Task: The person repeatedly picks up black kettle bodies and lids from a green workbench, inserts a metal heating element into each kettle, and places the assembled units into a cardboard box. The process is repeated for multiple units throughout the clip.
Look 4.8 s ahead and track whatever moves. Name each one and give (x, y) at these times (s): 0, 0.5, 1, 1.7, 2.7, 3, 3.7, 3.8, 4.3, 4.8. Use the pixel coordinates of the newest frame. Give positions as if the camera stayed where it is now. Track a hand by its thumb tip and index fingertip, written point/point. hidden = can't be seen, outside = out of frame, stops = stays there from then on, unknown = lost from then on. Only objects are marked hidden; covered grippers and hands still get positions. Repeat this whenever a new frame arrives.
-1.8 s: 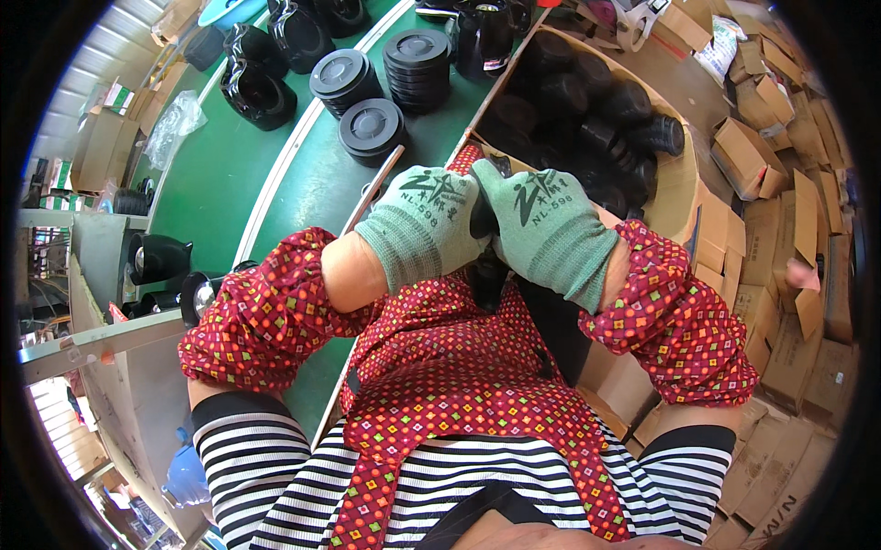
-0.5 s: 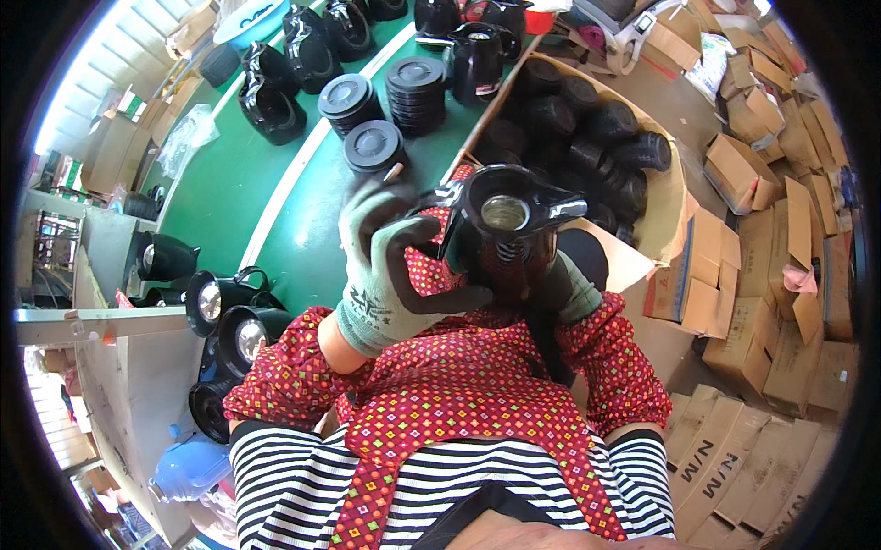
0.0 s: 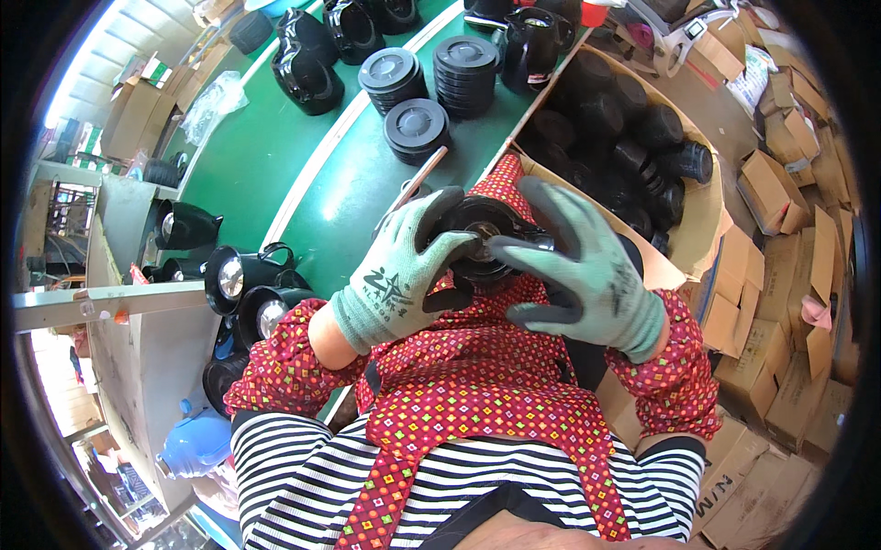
glossy black kettle: (485, 245) (484, 256) (484, 240) (556, 265) (598, 240) (599, 256) (617, 278) (608, 273) (591, 276) (582, 313)
left hand: (459, 299)/(475, 240) (480, 306)/(489, 261) (481, 291)/(460, 167) (515, 356)/(513, 175) (548, 270)/(539, 219) (554, 331)/(568, 264) (557, 347)/(583, 275) (562, 351)/(586, 278) (564, 351)/(556, 233) (534, 376)/(573, 291)
right hand: (528, 305)/(507, 235) (516, 306)/(492, 258) (524, 245)/(521, 174) (535, 295)/(553, 230) (618, 276)/(683, 281) (671, 290)/(657, 230) (661, 319)/(681, 267) (673, 305)/(661, 249) (630, 296)/(623, 247) (585, 291)/(572, 254)

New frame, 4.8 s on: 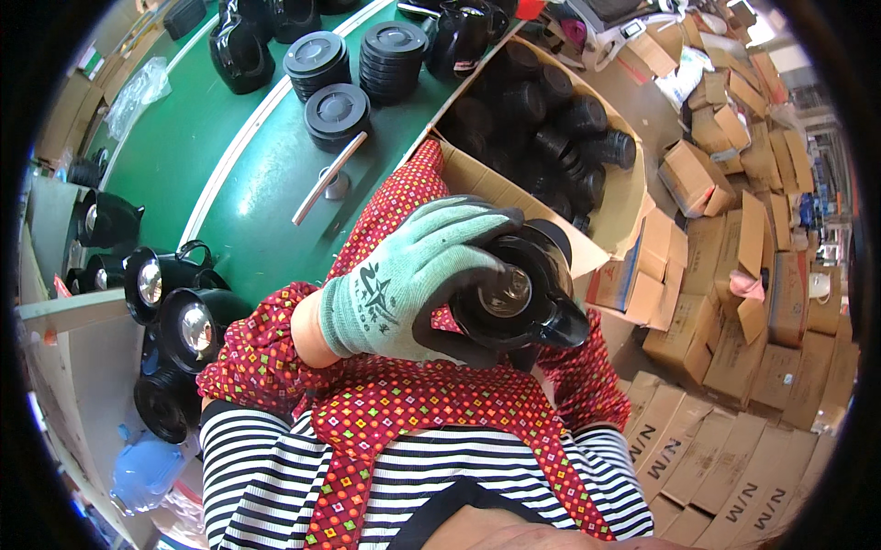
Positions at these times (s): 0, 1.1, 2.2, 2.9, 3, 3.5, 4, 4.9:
glossy black kettle: (513, 291) (477, 201) (473, 259) (549, 273) (494, 187) (542, 208) (519, 205) (485, 249)
metal T-handle wrench: (332, 180) hidden (401, 137) (456, 155) (466, 159) (522, 181) (489, 200) (360, 176)
left hand: (473, 358)/(509, 268) (389, 179)/(397, 158) (374, 166)/(384, 127) (543, 234)/(580, 211) (554, 255)/(592, 221) (558, 257)/(568, 230) (470, 217)/(511, 152) (325, 191)/(318, 184)
right hand: (511, 271)/(496, 235) (584, 229)/(565, 180) (482, 226)/(481, 209) (481, 184)/(463, 172) (502, 174)/(470, 175) (497, 231)/(486, 186) (489, 236)/(495, 191) (493, 243)/(509, 213)

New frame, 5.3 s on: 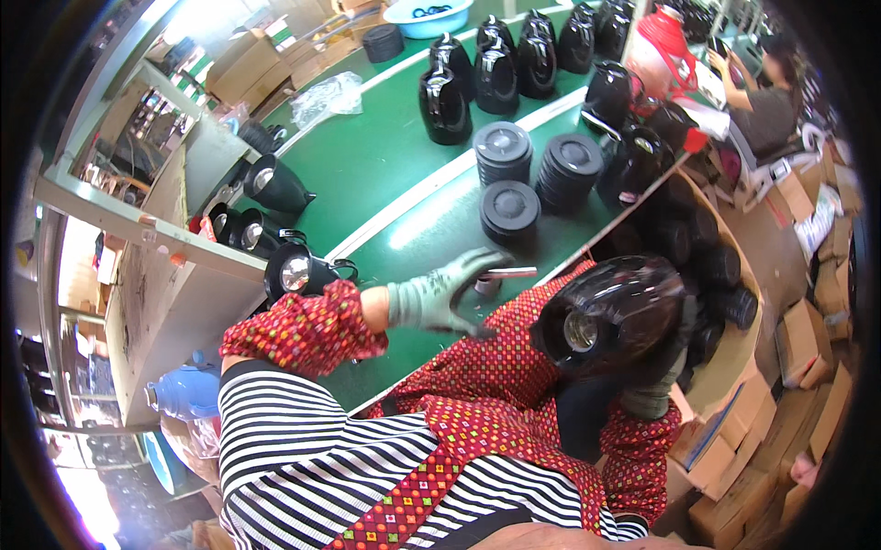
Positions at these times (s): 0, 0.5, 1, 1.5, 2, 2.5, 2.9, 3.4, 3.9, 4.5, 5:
glossy black kettle: (613, 316) (397, 147) (394, 107) stops
glossy black kettle: (278, 186) (278, 186) (278, 186) (277, 181) (469, 198) (603, 323) (549, 316) (475, 301) (478, 302) (542, 340) (572, 342)
round black base lid: (511, 205) (511, 205) (511, 205) (511, 205) (511, 205) (511, 205) (511, 205) (507, 204) (545, 205) (617, 362) (640, 374)
left hand: (479, 330)/(500, 263) (379, 157)/(383, 162) (375, 125)/(345, 120) (287, 187)/(279, 171) (419, 233)/(437, 220) (527, 262)/(550, 215) (491, 330)/(509, 268) (471, 312)/(487, 284) (470, 310)/(489, 289) (511, 335)/(525, 315) (525, 316)/(527, 275)
right hand: (678, 308)/(660, 281) (523, 284)/(531, 261) (514, 296)/(517, 271) (504, 298)/(507, 269) (521, 204)/(526, 185) (649, 343)/(630, 317) (622, 320)/(591, 309) (512, 234)/(520, 203) (527, 225)/(551, 173) (580, 403)/(630, 316) (659, 353)/(633, 320)

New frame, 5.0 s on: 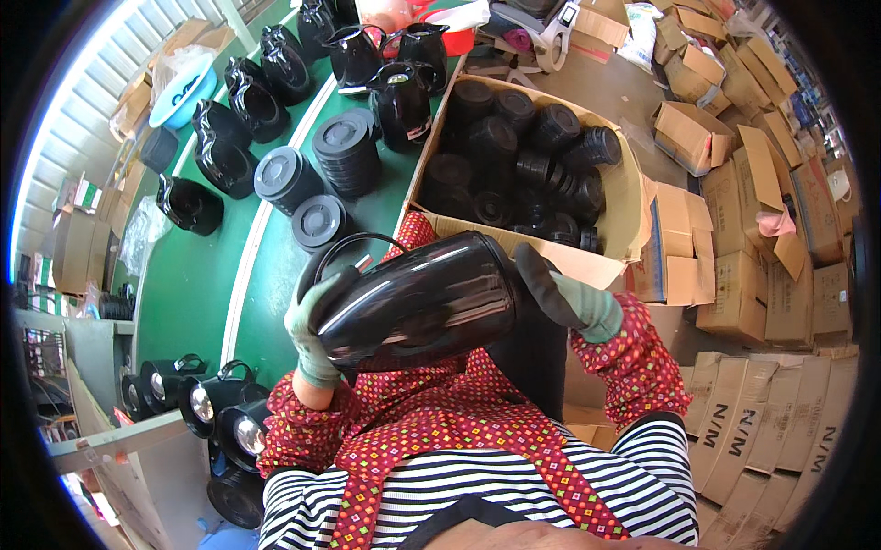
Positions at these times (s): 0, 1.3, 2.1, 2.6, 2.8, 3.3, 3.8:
glossy black kettle: (417, 302) (438, 318) (431, 302) (410, 324) (410, 321) (388, 328) (394, 337)
round black base lid: (512, 279) (524, 304) hidden hidden hidden hidden hidden
left hand: (370, 308)/(347, 272) (387, 308)/(380, 275) (377, 285)/(377, 254) (383, 370)/(390, 290) (401, 376)/(408, 303) (389, 319)/(381, 279) (394, 311)/(381, 290)
right hand: (514, 249)/(473, 236) (529, 250)/(469, 260) (502, 266)/(465, 246) (458, 362)/(418, 306) (454, 361)/(418, 322) (410, 323)/(366, 263) (387, 295)/(379, 270)

